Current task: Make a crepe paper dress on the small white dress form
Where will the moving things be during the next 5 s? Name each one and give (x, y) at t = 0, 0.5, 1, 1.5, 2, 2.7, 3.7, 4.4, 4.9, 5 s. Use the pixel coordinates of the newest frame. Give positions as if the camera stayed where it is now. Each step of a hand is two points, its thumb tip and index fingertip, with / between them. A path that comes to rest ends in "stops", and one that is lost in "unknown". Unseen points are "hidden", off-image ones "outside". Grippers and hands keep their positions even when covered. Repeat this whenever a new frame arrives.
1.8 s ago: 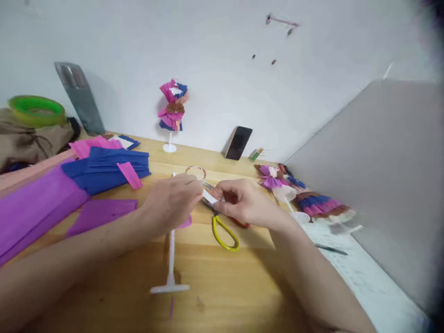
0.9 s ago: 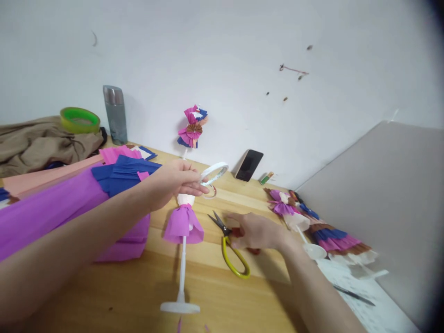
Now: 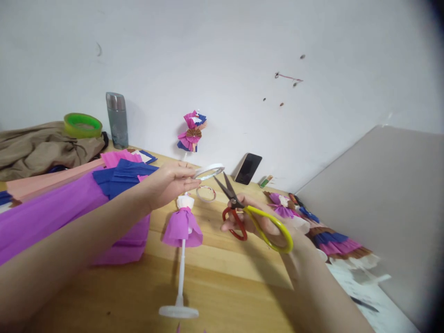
scissors with yellow and red handles: (231, 223) (233, 209) (229, 210) (227, 211) (227, 237) stops
white tape roll: hidden hidden (222, 182) (221, 181) (218, 180) (214, 209) (228, 222) stops
short strip of white tape: hidden hidden hidden hidden hidden hidden (201, 194) (217, 210) (192, 245) (189, 241)

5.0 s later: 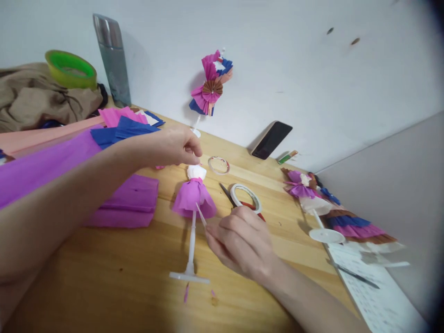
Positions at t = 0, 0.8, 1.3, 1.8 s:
short strip of white tape: (201, 216) (201, 196) (199, 196) hidden
left hand: (198, 167)/(200, 161) (196, 175)/(197, 179) (195, 177)/(199, 182) (186, 181)/(195, 196)
right hand: (210, 227)/(209, 236) (202, 208)/(204, 215) stops

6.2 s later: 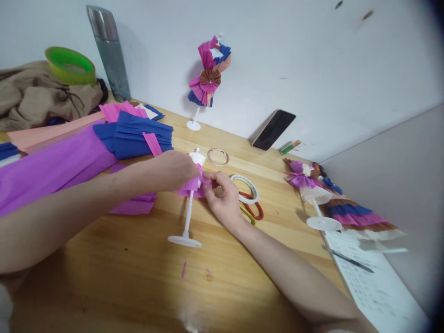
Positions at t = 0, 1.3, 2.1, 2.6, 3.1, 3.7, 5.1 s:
left hand: (184, 173)/(187, 177) (188, 171)/(197, 177) (190, 200)/(182, 218) (191, 199)/(188, 203) (193, 185)/(192, 189) (195, 183)/(191, 190) (198, 182)/(196, 190)
right hand: (207, 185)/(202, 180) (200, 187)/(195, 190) (200, 189)/(195, 190) (200, 191)/(196, 192) (201, 190)/(198, 192) (202, 193)/(197, 188) (204, 193)/(199, 186)

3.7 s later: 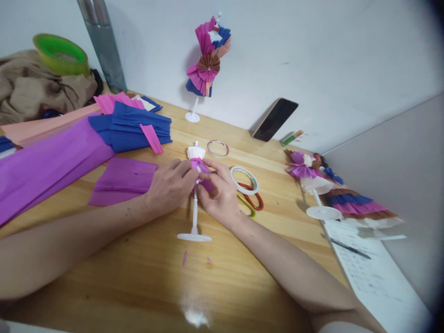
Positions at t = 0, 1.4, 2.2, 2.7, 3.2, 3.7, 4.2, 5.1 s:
right hand: (202, 185)/(196, 179) (203, 184)/(198, 177) (209, 181)/(205, 172) (209, 180)/(209, 176) (210, 180)/(204, 182) (210, 181)/(201, 179) (207, 183)/(199, 179) (206, 182)/(199, 184)

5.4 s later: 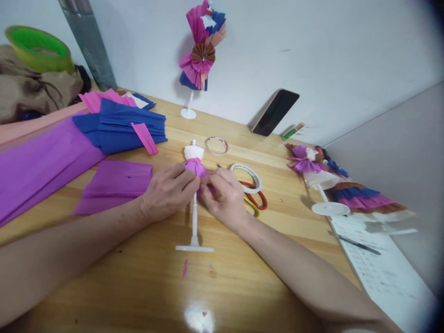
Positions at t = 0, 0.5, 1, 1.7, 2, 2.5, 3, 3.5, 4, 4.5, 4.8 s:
small white dress form with magenta skirt: (196, 188) (196, 190) (196, 192) (195, 193) (196, 192) (196, 193) (197, 193) (196, 193) (195, 193) (192, 193) (192, 197)
left hand: (196, 179)/(191, 189) (197, 181)/(199, 179) (198, 184)/(203, 175) (198, 181)/(196, 182) (197, 180)/(197, 179) (196, 182)/(197, 180) (194, 183)/(195, 186) (193, 183)/(194, 188) (193, 180)/(196, 185) (193, 178)/(196, 183) (193, 183)/(199, 183)
right hand: (207, 183)/(201, 191) (206, 185)/(203, 192) (206, 184)/(204, 191) (203, 189)/(200, 191) (200, 190)/(197, 187) (206, 188)/(199, 184) (210, 179)/(194, 172) (205, 177)/(192, 166) (202, 189)/(193, 170) (198, 190)/(193, 164) (200, 188)/(191, 170)

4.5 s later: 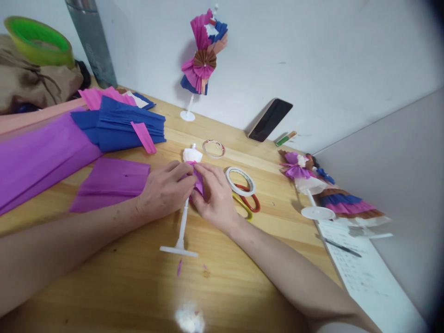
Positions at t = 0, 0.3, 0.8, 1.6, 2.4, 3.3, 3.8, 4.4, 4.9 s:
left hand: (191, 179)/(193, 183) (191, 184)/(197, 183) (178, 160)/(184, 162) (188, 188)/(204, 173) (190, 197)/(203, 182) (178, 169)/(188, 161) (184, 173)/(191, 168) (188, 189)/(186, 189) (184, 194)/(180, 204)
right hand: (195, 190)/(191, 165) (197, 189)/(189, 170) (210, 199)/(203, 191) (206, 215)/(207, 192) (198, 218)/(196, 189) (196, 225)/(192, 201) (197, 220)/(195, 221) (200, 199)/(198, 200) (200, 198)/(196, 204)

